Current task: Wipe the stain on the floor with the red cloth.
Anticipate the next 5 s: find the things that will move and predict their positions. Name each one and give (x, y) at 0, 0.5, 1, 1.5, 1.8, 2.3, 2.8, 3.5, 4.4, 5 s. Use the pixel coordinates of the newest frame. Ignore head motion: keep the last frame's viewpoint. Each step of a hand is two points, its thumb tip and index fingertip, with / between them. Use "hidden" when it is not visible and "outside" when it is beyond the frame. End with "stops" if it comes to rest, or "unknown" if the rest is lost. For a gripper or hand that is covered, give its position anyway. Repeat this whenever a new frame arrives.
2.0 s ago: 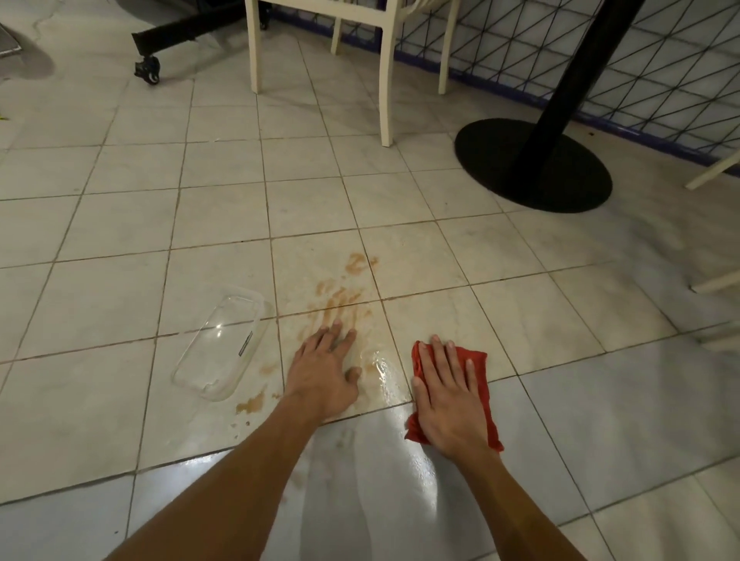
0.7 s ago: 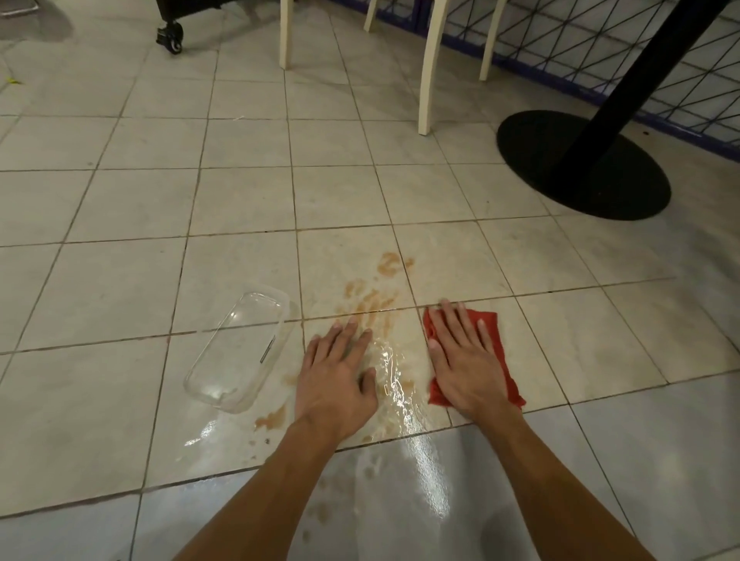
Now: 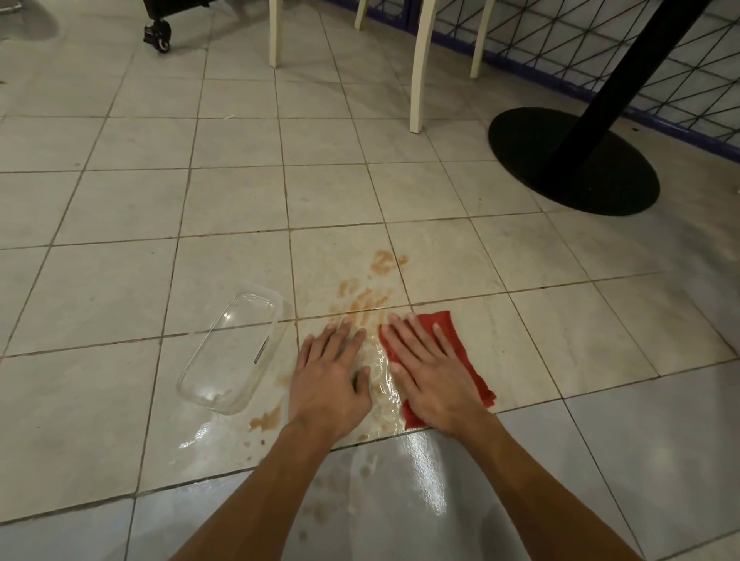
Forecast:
red cloth: (435, 368) (434, 374) (434, 385) (434, 381) (426, 353) (432, 384) (459, 405) (439, 389) (431, 386) (430, 424)
left hand: (367, 363)/(361, 323) (364, 365)/(359, 327) (356, 370)/(353, 334) (353, 373)/(350, 337) (352, 374)/(349, 338) (352, 376)/(350, 339) (353, 382)/(349, 343) (354, 387)/(349, 346) (347, 397)/(345, 359) (339, 399)/(339, 361)
right hand: (395, 360)/(388, 323) (396, 367)/(387, 330) (397, 381)/(383, 344) (396, 377)/(383, 340) (389, 338)/(385, 303) (396, 378)/(385, 340) (420, 394)/(411, 354) (403, 373)/(403, 331) (392, 371)/(392, 331) (390, 424)/(376, 381)

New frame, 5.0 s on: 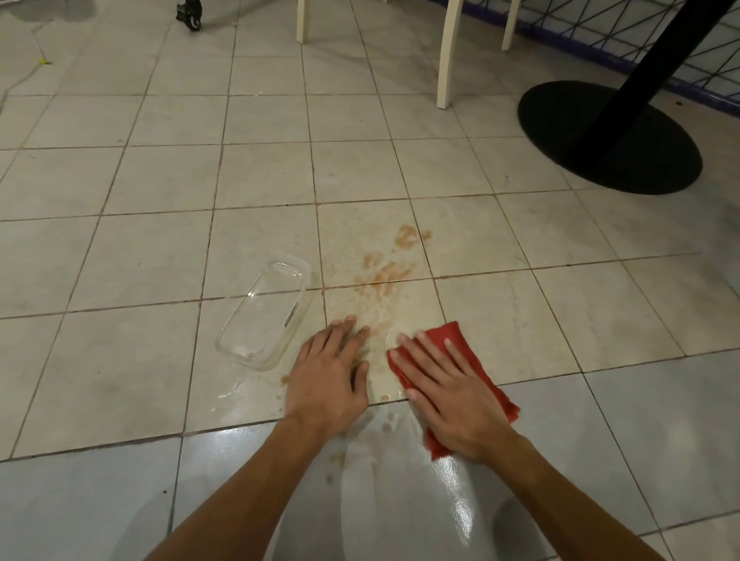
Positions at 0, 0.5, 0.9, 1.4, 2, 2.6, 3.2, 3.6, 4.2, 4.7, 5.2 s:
red cloth: (450, 387) (450, 390) (437, 388) (444, 392) (459, 366) (442, 407) (473, 416) (460, 431) (453, 404) (444, 396) (426, 412)
left hand: (363, 362)/(363, 328) (360, 366)/(360, 331) (360, 366)/(360, 333) (354, 367)/(355, 333) (351, 370)/(354, 337) (348, 382)/(349, 345) (345, 399)/(346, 359) (342, 403)/(344, 364) (339, 403)/(341, 365) (324, 406)/(332, 365) (324, 407)/(332, 367)
right hand: (411, 386)/(398, 347) (411, 391)/(397, 350) (398, 385)/(386, 345) (405, 393)/(391, 353) (425, 351)/(425, 310) (405, 397)/(398, 353) (432, 408)/(422, 365) (417, 428)/(405, 384) (414, 386)/(412, 342) (407, 374)/(408, 333) (386, 399)/(384, 354)

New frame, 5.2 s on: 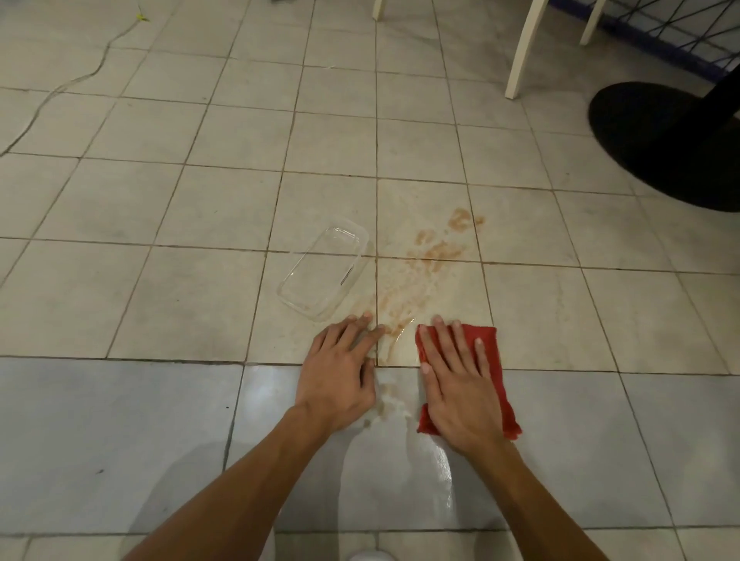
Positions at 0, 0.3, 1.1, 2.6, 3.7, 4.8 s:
red cloth: (464, 381) (495, 389) (468, 427) (442, 432) (418, 410) (369, 398)
left hand: (370, 361)/(380, 327) (369, 360)/(378, 327) (363, 363)/(373, 330) (366, 367)/(377, 340) (444, 408)/(434, 357) (410, 398)/(414, 354)
right hand: (427, 363)/(430, 323) (458, 371)/(459, 331) (426, 430)/(411, 387) (445, 400)/(439, 360) (498, 366)/(498, 331) (495, 366)/(498, 333)

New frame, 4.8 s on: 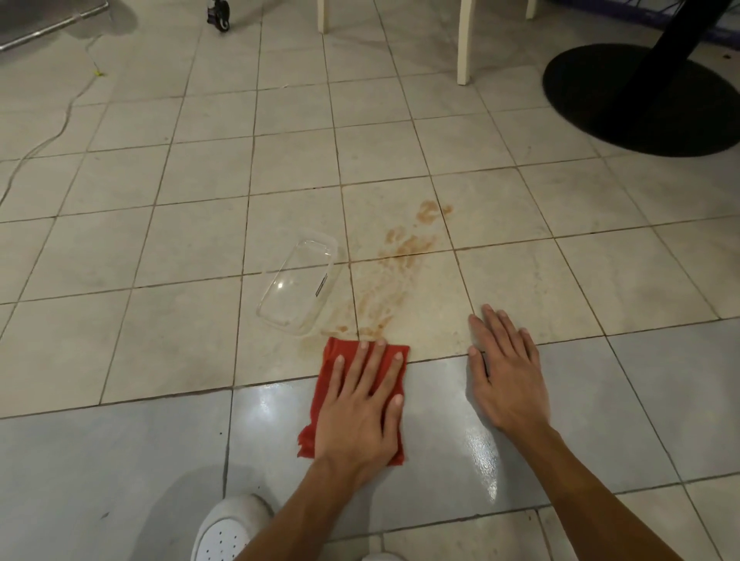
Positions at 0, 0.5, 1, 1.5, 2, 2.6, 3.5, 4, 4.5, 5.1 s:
red cloth: (356, 401) (342, 401) (339, 401) (338, 367) (346, 365) (332, 371) (347, 349) (359, 332) (373, 332) (356, 339)
left hand: (396, 395)/(394, 351) (379, 398)/(382, 355) (372, 398)/(375, 355) (373, 356)/(354, 318) (384, 360)/(366, 318) (369, 370)/(357, 327) (384, 345)/(374, 305) (396, 326)/(386, 289) (410, 331)/(401, 293) (392, 335)/(382, 298)
right hand: (478, 349)/(478, 316) (478, 349)/(478, 315) (477, 348)/(477, 315) (474, 329)/(479, 300) (473, 329)/(479, 300) (473, 329)/(479, 300) (469, 299)/(472, 270) stops

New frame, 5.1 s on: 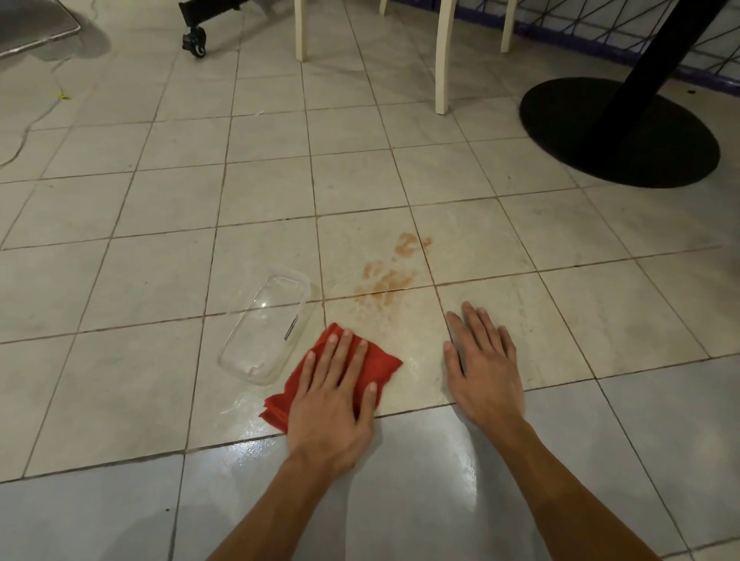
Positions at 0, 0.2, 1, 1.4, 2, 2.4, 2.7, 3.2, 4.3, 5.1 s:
red cloth: (330, 389) (348, 373) (338, 360) (336, 359) (347, 370) (362, 378) (346, 362) (347, 354) (351, 339) (357, 338)
left hand: (369, 384)/(358, 341) (390, 367)/(375, 326) (379, 350)/(363, 312) (377, 348)/(363, 310) (386, 370)/(376, 329) (402, 381)/(393, 338) (388, 356)/(376, 316) (386, 347)/(373, 308) (390, 332)/(379, 295) (394, 339)/(389, 302)
right hand: (451, 342)/(456, 310) (452, 342)/(456, 310) (452, 344)/(456, 312) (452, 343)/(455, 312) (451, 344)/(455, 312) (450, 344)/(453, 312) (453, 339)/(456, 314) (453, 320)/(458, 293) stops

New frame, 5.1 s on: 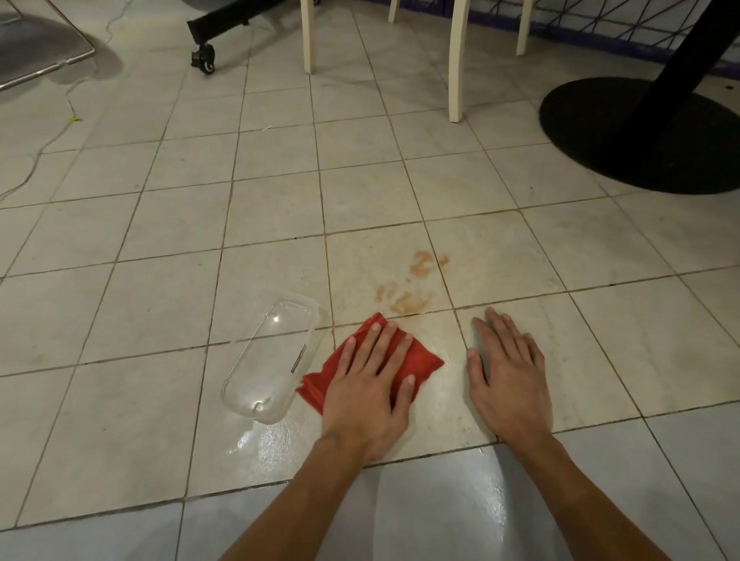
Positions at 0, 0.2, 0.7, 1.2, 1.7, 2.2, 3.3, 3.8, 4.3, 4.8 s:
red cloth: (369, 372) (390, 376) (381, 356) (389, 352) (395, 353) (378, 352) (368, 317) (377, 330) (389, 331) (393, 346)
left hand: (410, 374)/(404, 332) (430, 376)/(422, 335) (421, 349)/(407, 310) (427, 355)/(419, 314) (431, 358)/(423, 317) (415, 356)/(404, 316) (403, 310)/(388, 276) (414, 325)/(404, 289) (426, 335)/(420, 297) (431, 352)/(424, 311)
right hand: (474, 351)/(480, 319) (473, 351)/(479, 319) (478, 352)/(487, 320) (482, 355)/(486, 320) (480, 353)/(485, 319) (480, 350)/(485, 317) (481, 353)/(486, 322) (510, 340)/(510, 310) stops

